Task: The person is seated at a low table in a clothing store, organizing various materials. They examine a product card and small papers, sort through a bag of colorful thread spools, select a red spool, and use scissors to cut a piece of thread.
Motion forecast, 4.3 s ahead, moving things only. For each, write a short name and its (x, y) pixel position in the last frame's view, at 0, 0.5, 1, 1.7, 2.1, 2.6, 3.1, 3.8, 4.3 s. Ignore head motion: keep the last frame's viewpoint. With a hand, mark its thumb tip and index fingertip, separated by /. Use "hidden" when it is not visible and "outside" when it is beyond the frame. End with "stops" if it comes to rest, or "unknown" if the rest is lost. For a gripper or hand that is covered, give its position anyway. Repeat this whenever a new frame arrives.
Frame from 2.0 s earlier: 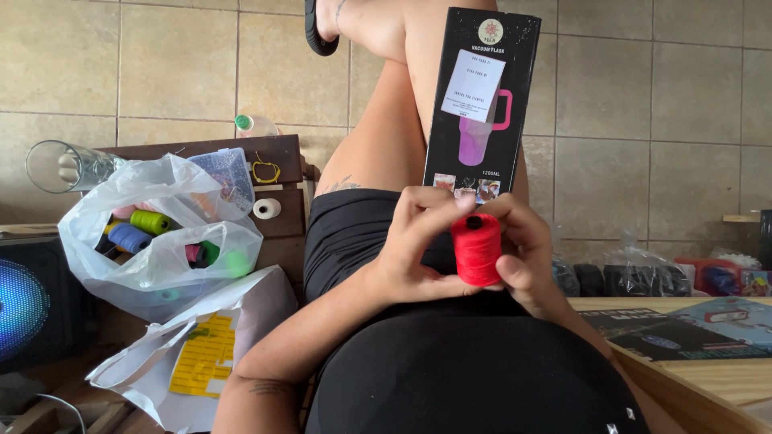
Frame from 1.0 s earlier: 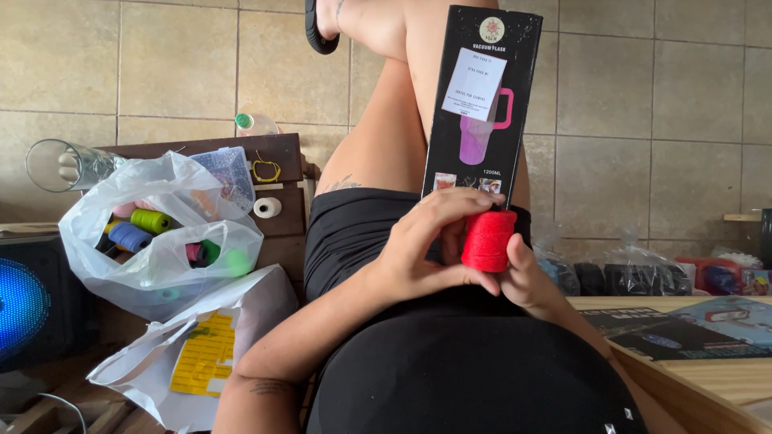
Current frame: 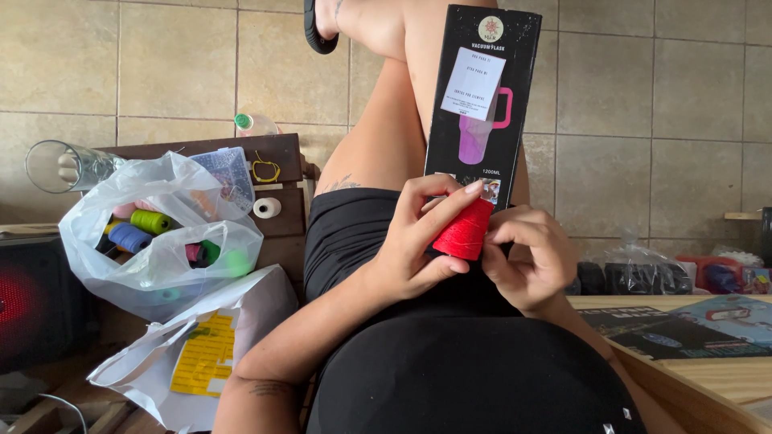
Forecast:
red thread spool: (464, 228) (466, 229) (465, 228) (468, 225) (465, 224) (457, 220) (465, 226) (470, 203) (435, 234)
left hand: (459, 272)/(469, 183) (465, 270)/(476, 185) (465, 265)/(478, 183) (465, 259)/(482, 181) (456, 255)/(475, 179) (458, 254)/(472, 179) (464, 257)/(480, 186) (485, 217)/(475, 170) (379, 224)/(390, 253)
right hand: (475, 242)/(492, 234) (477, 245)/(492, 238) (475, 248)/(486, 235) (480, 245)/(494, 235) (484, 235)/(496, 231) (483, 237)/(492, 226) (496, 235)/(505, 225) (490, 179)/(492, 177) (447, 198)/(445, 199)

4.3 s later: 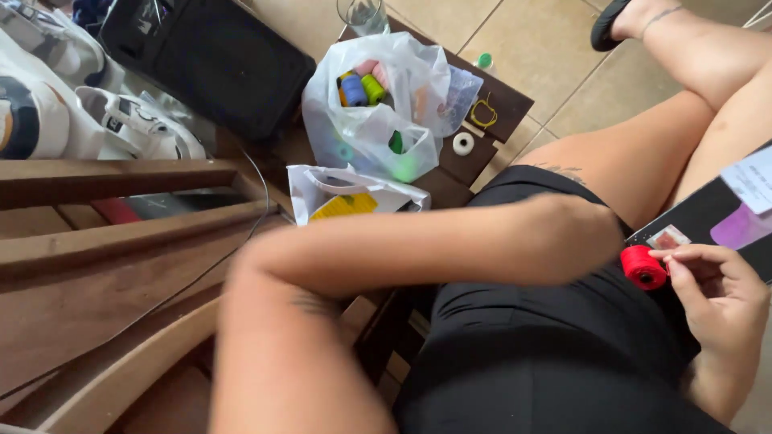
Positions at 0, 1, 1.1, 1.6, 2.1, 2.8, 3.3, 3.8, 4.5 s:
white printed card: (751, 178) (662, 140) (656, 145) (547, 112) (380, 126) (336, 104) (311, 1) (372, 112) (378, 106)
plastic bag of thread spools: (374, 108) (374, 108) (374, 108) (374, 108) (374, 117) (360, 115) (345, 102) (365, 118) (368, 114)
left hand: (584, 230)/(575, 261) (678, 160)/(697, 145) (667, 146)/(691, 136) (543, 105)/(542, 98) (387, 143)/(394, 135) (352, 95)/(347, 97) outside (340, 101)/(360, 89) (385, 75)/(381, 90)
right hand: (674, 257)/(672, 256) (661, 270)/(665, 262) (657, 272)/(662, 264) (649, 274)/(647, 263) (662, 274)/(658, 271) (665, 273)/(660, 268) stops

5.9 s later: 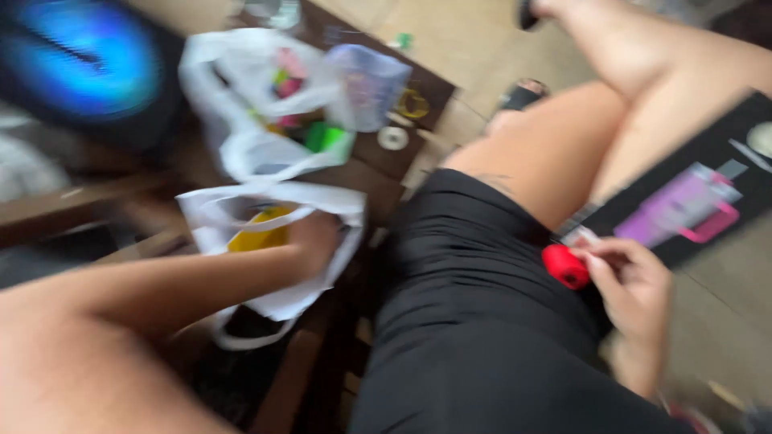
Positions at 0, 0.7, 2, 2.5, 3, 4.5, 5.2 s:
red thread spool: (564, 265) (564, 265) (564, 265) (564, 265) (567, 270) (584, 247) (584, 247)
black-handled scissors: hidden hidden (770, 342) (734, 333) (672, 408) (601, 288) (620, 285)
left hand: (325, 232)/(327, 235) (293, 256)/(303, 250) (728, 329)/(709, 339) (647, 272)/(632, 264) (587, 267)/(583, 262) (617, 225)/(607, 224) (640, 214)/(628, 217)
right hand: (592, 251)/(591, 248) (586, 253)/(588, 241) (668, 334)/(658, 313) (705, 345)/(672, 316) (659, 400)/(613, 391) (583, 304)/(590, 322) (598, 297)/(601, 320)

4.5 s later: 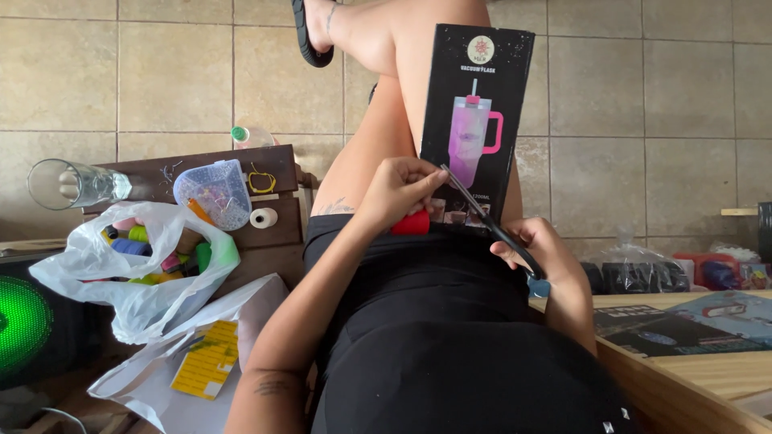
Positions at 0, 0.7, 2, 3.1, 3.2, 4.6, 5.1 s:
red thread spool: (410, 222) (410, 222) (410, 222) (418, 241) (418, 236) (363, 151) (348, 181)
black vacuum flask box: (473, 129) (473, 129) (473, 129) (473, 129) (473, 129) (482, 92) (476, 95)
black-handled scissors: (492, 225) (501, 215) (520, 223) (585, 90) (592, 63) (657, 51) (695, 30)
length of red thread: hidden hidden hidden (464, 170) (473, 151) (482, 88) (492, 118)
left hand: (446, 176)/(446, 178) (459, 156)/(459, 162) (443, 195)/(447, 202) (445, 212)/(440, 202) (444, 226)/(438, 217) (377, 118)/(382, 134) (379, 176)/(374, 193)
right hand: (483, 249)/(504, 259) (490, 236)/(507, 253) (484, 233)/(498, 226) (488, 125)/(512, 135) (507, 98)/(521, 105) (598, 59)/(603, 64) (637, 31)/(648, 41)

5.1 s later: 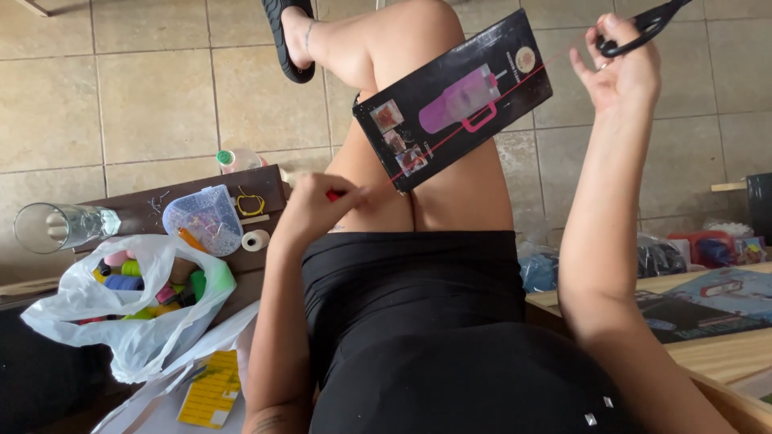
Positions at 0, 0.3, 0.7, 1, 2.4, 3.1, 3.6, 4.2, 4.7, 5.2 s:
red thread spool: (334, 197) (327, 213) (317, 206) (314, 206) (336, 216) (333, 217) (402, 231) (405, 225) stops
black-handled scissors: (661, 17) (631, 29) (612, 34) (620, 36) (425, 233) (438, 232) (472, 265) (448, 245) (437, 246) (436, 248)
length of red thread: (470, 121) (463, 118) (451, 116) (452, 116) (467, 103) stops
left hand: (364, 188)/(360, 206) (356, 191)/(360, 204) (342, 182)/(348, 191) (339, 180)/(345, 191) (367, 193)/(363, 207) (363, 193)/(364, 205) (421, 238)/(422, 246) (414, 225)/(412, 218) (214, 184)/(203, 184) (183, 231)/(176, 227)
right hand: (605, 22)/(617, 31) (580, 35)/(586, 39) (563, 45)/(569, 50) (577, 40)/(576, 48) (427, 268)/(451, 268) (446, 270)/(463, 265) (509, 260)/(495, 250) (469, 243)/(474, 238) (475, 248)/(470, 243) (473, 252)/(463, 236)

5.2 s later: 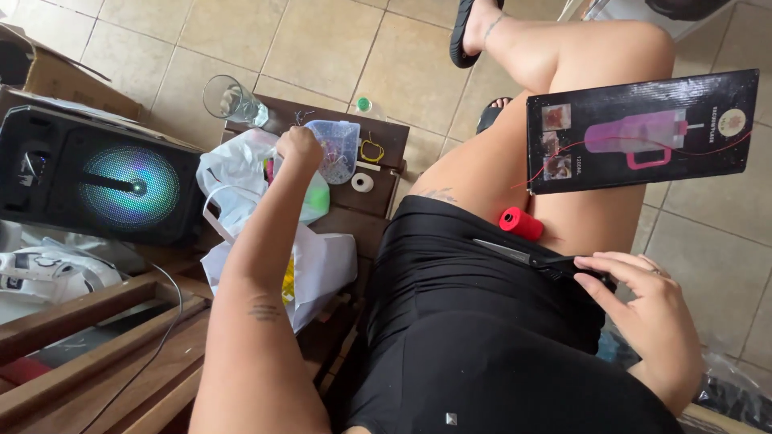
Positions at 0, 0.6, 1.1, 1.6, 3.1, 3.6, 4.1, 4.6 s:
orange lighter: hidden (328, 176) (345, 217) stops
left hand: (312, 149)/(306, 144) (350, 198)/(341, 179) (344, 167)/(345, 163) (361, 114)/(353, 111) (354, 129)/(345, 133) (354, 128)/(343, 134) (348, 114)/(341, 129) (351, 122)/(339, 133)
right hand: (582, 281)/(577, 263) (577, 277)/(576, 258) (570, 275)/(571, 255) (568, 269)/(571, 256) (560, 264)/(573, 256) stops

